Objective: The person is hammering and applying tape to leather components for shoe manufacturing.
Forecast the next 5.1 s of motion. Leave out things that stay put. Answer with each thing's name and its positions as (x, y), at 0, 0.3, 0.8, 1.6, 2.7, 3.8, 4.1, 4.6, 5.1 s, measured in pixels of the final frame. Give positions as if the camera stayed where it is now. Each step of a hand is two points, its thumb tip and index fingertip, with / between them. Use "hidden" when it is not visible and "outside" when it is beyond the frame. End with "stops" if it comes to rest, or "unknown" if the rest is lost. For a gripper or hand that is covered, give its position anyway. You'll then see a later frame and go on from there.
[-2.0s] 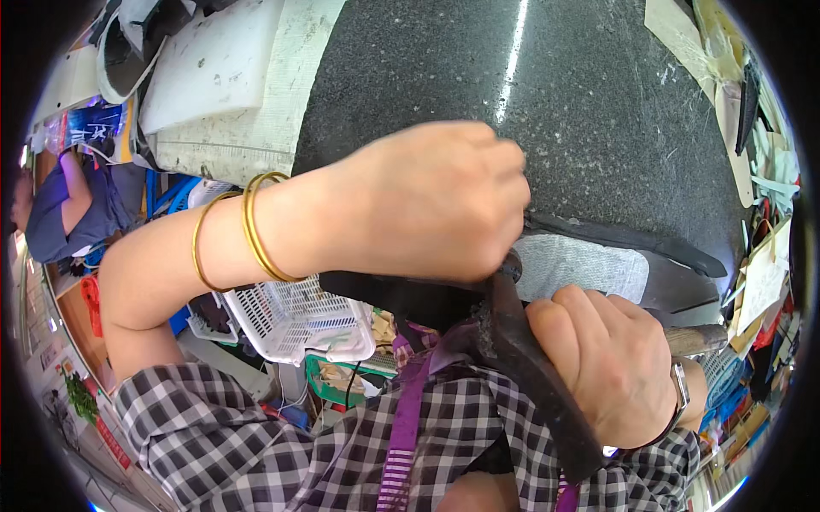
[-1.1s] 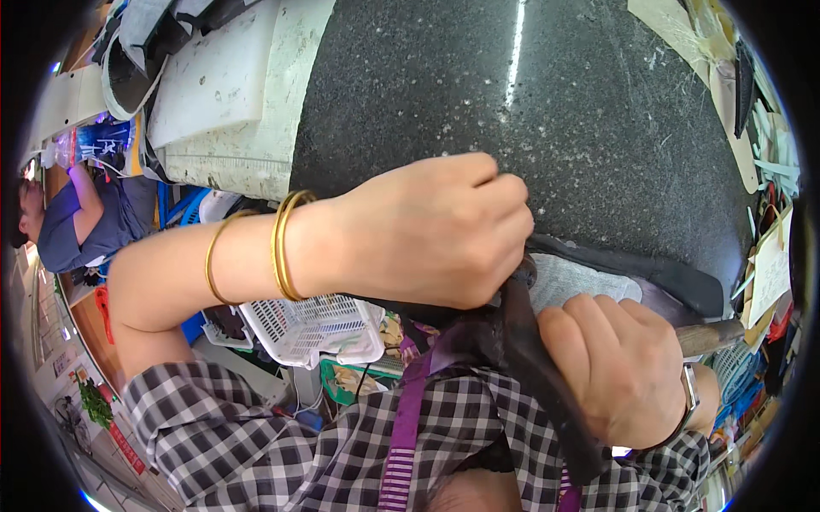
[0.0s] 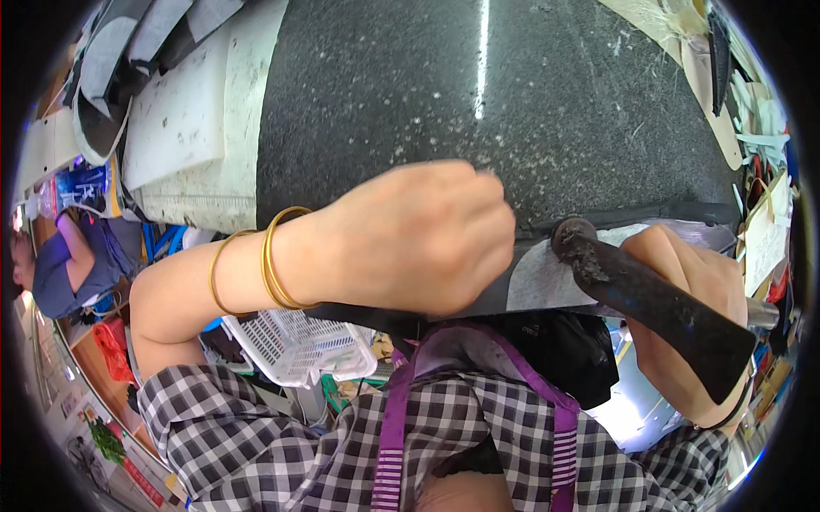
cobbler's hammer with wooden handle: (634, 288) (609, 330) (585, 260) (596, 214) (552, 15) stops
black and grey leather shoe upper: (536, 266) (547, 278) (501, 257) (507, 262) (541, 271) (509, 204) (489, 142) (509, 192) (518, 178)
white foam tape strip: hidden hidden hidden hidden outside (567, 239) (502, 245) (517, 227) (529, 204)
left hand: (465, 250)/(482, 232) (466, 249)/(496, 228) (439, 234)/(452, 223) (420, 264)/(439, 233) (498, 303)/(525, 277) (437, 268)/(441, 221) (444, 280)/(434, 223) (444, 283)/(433, 226) (493, 284)/(505, 226)
right hand: (624, 283)/(634, 270) (581, 311)/(608, 300) (564, 284)/(582, 278) (582, 240)/(591, 224) (623, 304)/(612, 258) (503, 200)/(501, 232) (423, 181)/(448, 234) (550, 261)/(577, 258) (550, 210)/(585, 220)

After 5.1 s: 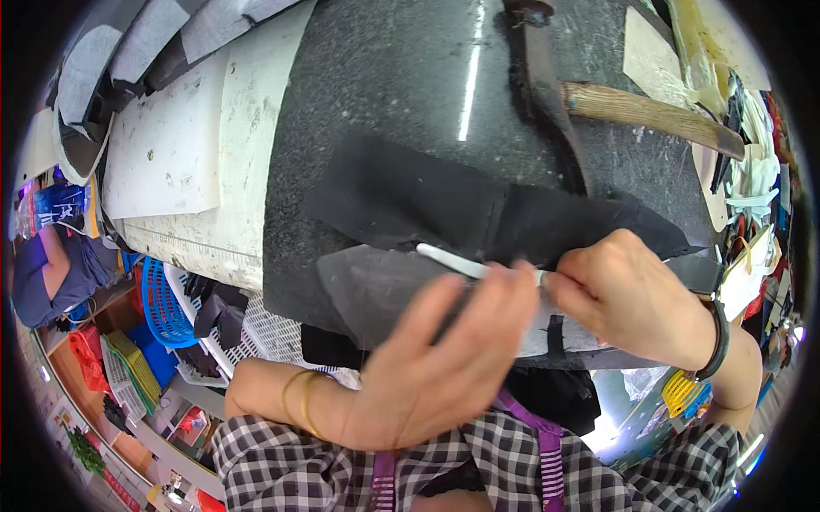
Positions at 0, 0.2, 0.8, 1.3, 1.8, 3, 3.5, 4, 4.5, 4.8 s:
black and grey leather shoe upper: (525, 253) (512, 260) (476, 270) (466, 257) (444, 256) (470, 268) (504, 278) (480, 316) (471, 318) (493, 323)
white foam tape strip: (532, 275) (512, 278) (486, 288) (480, 278) (464, 281) (465, 280) (442, 254) hidden hidden hidden
left hand: (494, 349)/(510, 300) (487, 343)/(502, 309) (513, 373)/(535, 336) (542, 368)/(571, 340) (544, 362)/(572, 346) (487, 366)/(509, 332) (432, 347)/(471, 316) (390, 352)/(424, 310) (385, 342)/(422, 307) (365, 345)/(393, 300)
right hand: (553, 288)/(581, 295) (581, 337)/(610, 328) (601, 352)/(624, 347) (612, 315)/(628, 324) (620, 307)/(641, 285) (596, 381)/(601, 358) (558, 389)/(560, 294) (491, 354)/(491, 311) (470, 335)/(460, 314) (448, 341)/(454, 328)

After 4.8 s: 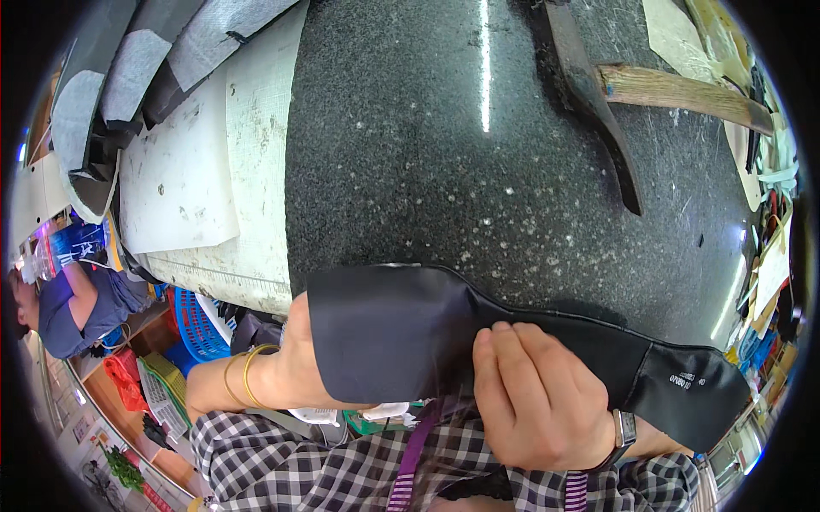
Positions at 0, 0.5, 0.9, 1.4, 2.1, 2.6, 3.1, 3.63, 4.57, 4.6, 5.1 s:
cobbler's hammer with wooden handle: (632, 86) (632, 86) (632, 86) (632, 86) (632, 86) (632, 86) (690, 157) (683, 342) (701, 346) (694, 344) (716, 309)
black and grey leather shoe upper: (538, 330) (540, 331) (535, 346) (575, 342) (522, 382) (564, 398) stops
black and grey leather shoe upper: hidden hidden hidden hidden hidden (124, 100) (418, 417) (512, 335) (533, 353) (525, 352) (517, 339)
left hand: (407, 361)/(434, 314) (400, 400)/(400, 327) (447, 419)/(459, 321) (571, 353)/(570, 334) (475, 422)/(483, 411) (133, 102)/(111, 88) (491, 414)/(481, 360) (603, 258)/(609, 227) (625, 244)/(622, 234) (618, 247)/(616, 235) (599, 259)/(620, 243)
right hand: (494, 357)/(499, 342) (474, 375)/(487, 373) (561, 395)/(572, 359) (606, 393)/(597, 345) (620, 407)/(608, 395) (658, 200)/(645, 166) (654, 148)/(633, 81) (677, 348)/(681, 309) (682, 348)/(692, 325) (679, 347)/(689, 324) (703, 295)/(712, 281)

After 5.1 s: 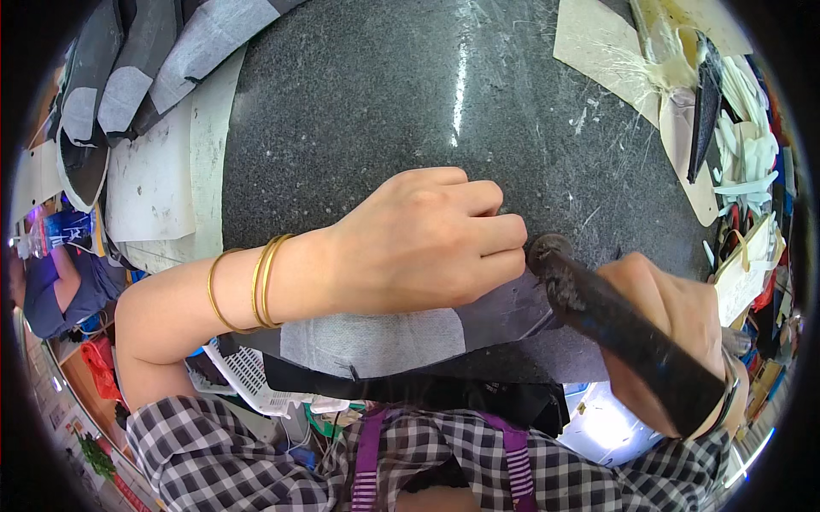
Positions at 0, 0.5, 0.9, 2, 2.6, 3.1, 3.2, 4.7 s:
cobbler's hammer with wooden handle: (612, 320) (622, 248) (593, 299) (533, 374) (637, 299) (584, 365) (571, 311) (507, 341)
black and grey leather shoe upper: (391, 333) (411, 365) (423, 380) (424, 351) (487, 302) (494, 330) (454, 305) (428, 325)
left hand: (481, 265)/(503, 250) (445, 301)/(473, 272) (454, 310)/(469, 277) (389, 345)/(401, 317) (482, 265)/(494, 250) (432, 290)/(444, 271) (414, 290)/(423, 273) (351, 279)/(363, 244)
right hand: (601, 305)/(608, 290) (595, 265)/(599, 251) (594, 292)/(611, 279) (501, 370)/(525, 347) (621, 303)/(625, 292) (554, 329)/(586, 316) (543, 314)/(570, 301) (456, 334)/(470, 321)

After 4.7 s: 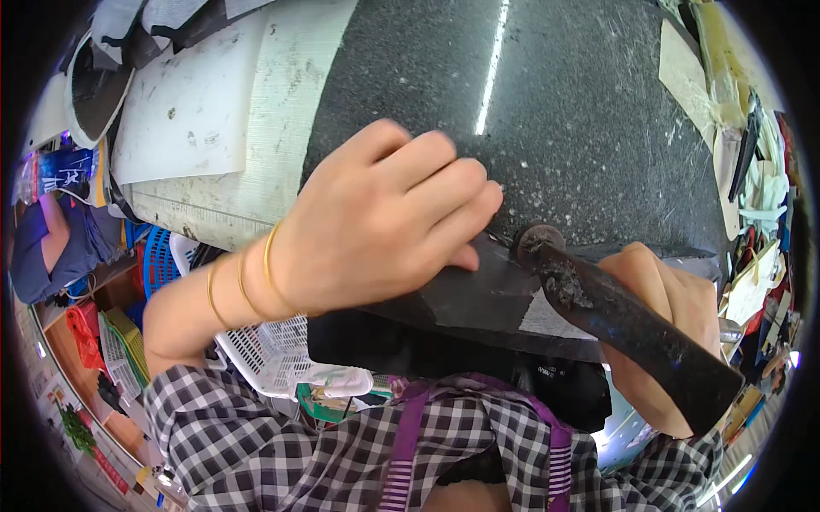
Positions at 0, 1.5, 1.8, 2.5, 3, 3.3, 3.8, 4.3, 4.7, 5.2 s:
cobbler's hammer with wooden handle: (615, 314) (617, 220) (617, 84) (619, 63) stops
black and grey leather shoe upper: (532, 301) (544, 285) (588, 295) (526, 202) (622, 227) (622, 227) (622, 227) (622, 227) (622, 227) (601, 221)
white foam tape strip: hidden hidden hidden hidden hidden hidden hidden hidden (705, 296) (613, 304)
white foam tape strip: hidden hidden hidden hidden (775, 148) (737, 72) hidden outside outside outside
left hand: (445, 248)/(474, 210) (420, 275)/(421, 265) (539, 319)/(564, 287) (526, 330)/(576, 320) (742, 210)/(756, 205) unknown
right hand: (577, 306)/(596, 292) (566, 243)/(565, 230) (613, 88)/(600, 68) (684, 247)/(691, 228) unknown

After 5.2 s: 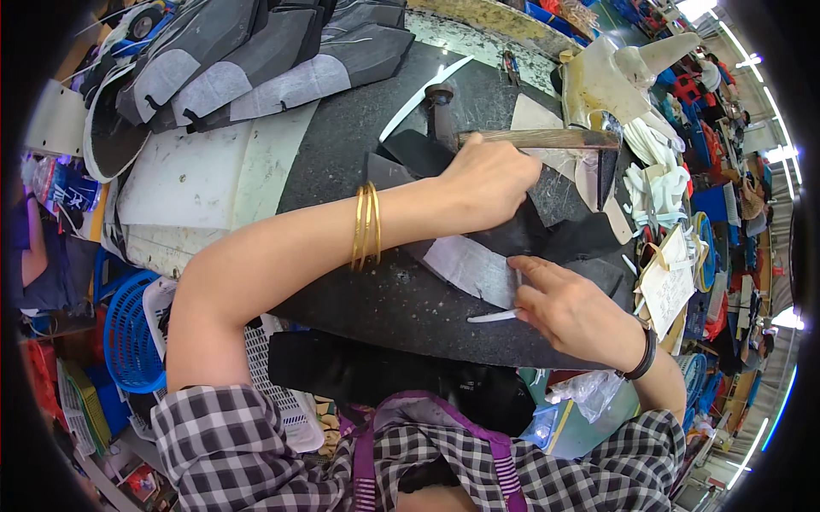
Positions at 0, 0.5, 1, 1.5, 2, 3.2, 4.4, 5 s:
black and grey leather shoe upper: (487, 250) (496, 263) (533, 261) (466, 249) (471, 277) (450, 287) (437, 295) (462, 280)
white foam tape strip: (515, 311) (524, 310) (624, 284) (457, 286) (462, 295) (456, 299) (449, 309) (453, 294)
left hand: (522, 196)/(527, 182) (539, 240)/(540, 231) (469, 259)/(500, 227) (407, 332)/(423, 291) (410, 339)/(423, 298) (490, 359)/(496, 334) (510, 379)/(530, 341) (539, 354)/(545, 339)
right hand: (528, 312)/(528, 298) (540, 313)/(545, 301) (602, 265)/(584, 242) (438, 272)/(444, 289) (501, 323)/(499, 310) (544, 338)/(563, 335) (558, 290)/(576, 270) (580, 304)/(573, 288)

